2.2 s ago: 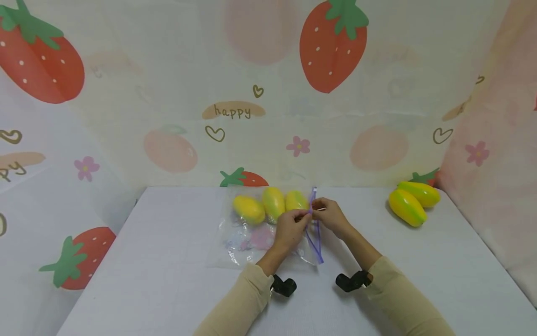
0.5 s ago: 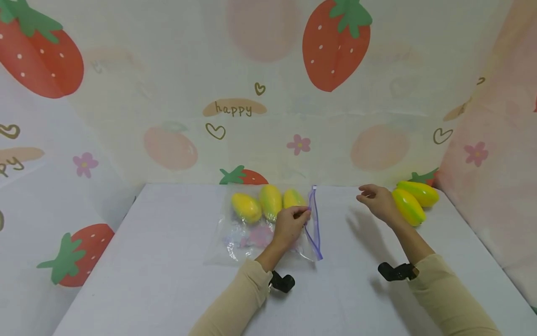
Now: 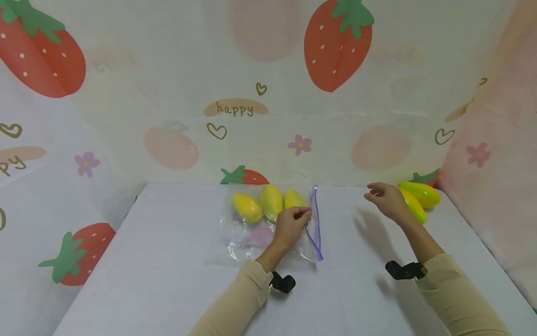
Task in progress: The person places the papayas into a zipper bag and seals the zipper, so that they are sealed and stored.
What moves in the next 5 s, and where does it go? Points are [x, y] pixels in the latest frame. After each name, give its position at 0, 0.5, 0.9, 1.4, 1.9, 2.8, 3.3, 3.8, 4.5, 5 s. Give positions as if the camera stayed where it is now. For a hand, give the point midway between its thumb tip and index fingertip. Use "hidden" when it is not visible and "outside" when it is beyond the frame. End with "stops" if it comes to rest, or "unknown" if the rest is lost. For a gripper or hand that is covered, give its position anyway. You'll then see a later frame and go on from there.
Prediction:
yellow-green papaya: [414, 206] [414, 206] [414, 206] [414, 206] [414, 206] [406, 207] [406, 207] [403, 206] [400, 207] [384, 216]
right hand: [355, 189] [360, 188] [364, 187] [373, 188] [387, 190] [395, 196] [394, 200] [394, 202] [391, 204] [373, 208]

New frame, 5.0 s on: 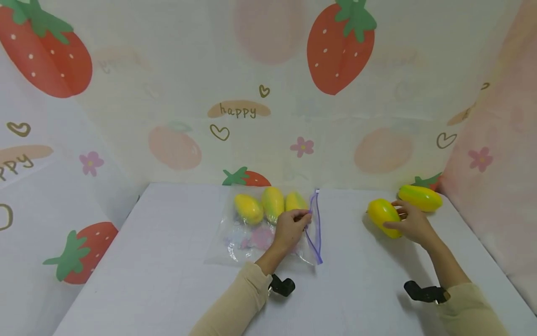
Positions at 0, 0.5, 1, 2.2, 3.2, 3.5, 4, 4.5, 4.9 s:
yellow-green papaya: [385, 218] [374, 220] [366, 222] [339, 230] [321, 237] [317, 237] [315, 237] [302, 240] [293, 241]
right hand: [374, 211] [364, 213] [356, 214] [331, 223] [312, 229] [312, 230] [319, 230] [309, 231] [305, 233]

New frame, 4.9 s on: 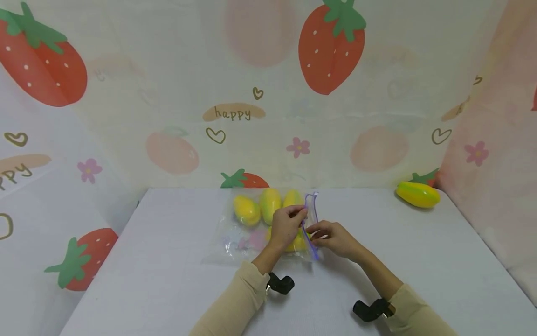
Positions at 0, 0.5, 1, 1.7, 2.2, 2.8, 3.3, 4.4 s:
yellow-green papaya: [418, 195] [418, 195] [418, 195] [418, 195] [418, 195] [418, 195] [418, 195] [406, 190]
right hand: [304, 233] [310, 227] [320, 216] [337, 193] [356, 184] [369, 181] [387, 182] [401, 186]

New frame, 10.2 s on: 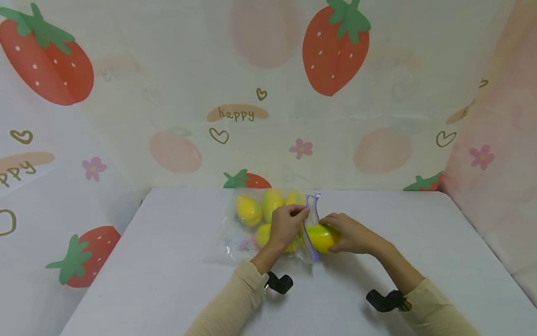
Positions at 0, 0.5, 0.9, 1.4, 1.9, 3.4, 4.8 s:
yellow-green papaya: [321, 239] [309, 240] [307, 240] [300, 243] [295, 245] stops
right hand: [316, 233] [306, 234] [307, 232] [305, 234] [303, 232] [315, 214] [314, 197]

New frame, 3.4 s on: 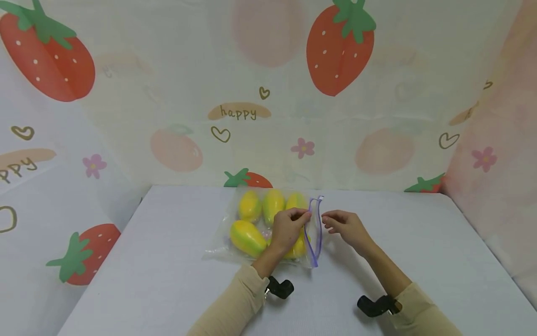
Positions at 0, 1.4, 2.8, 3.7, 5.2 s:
clear zipper bag with purple seal: [268, 228] [269, 228] [274, 232] stops
left hand: [305, 211] [306, 210] [322, 231] [304, 180] [309, 182]
right hand: [316, 214] [315, 197] [311, 190] stops

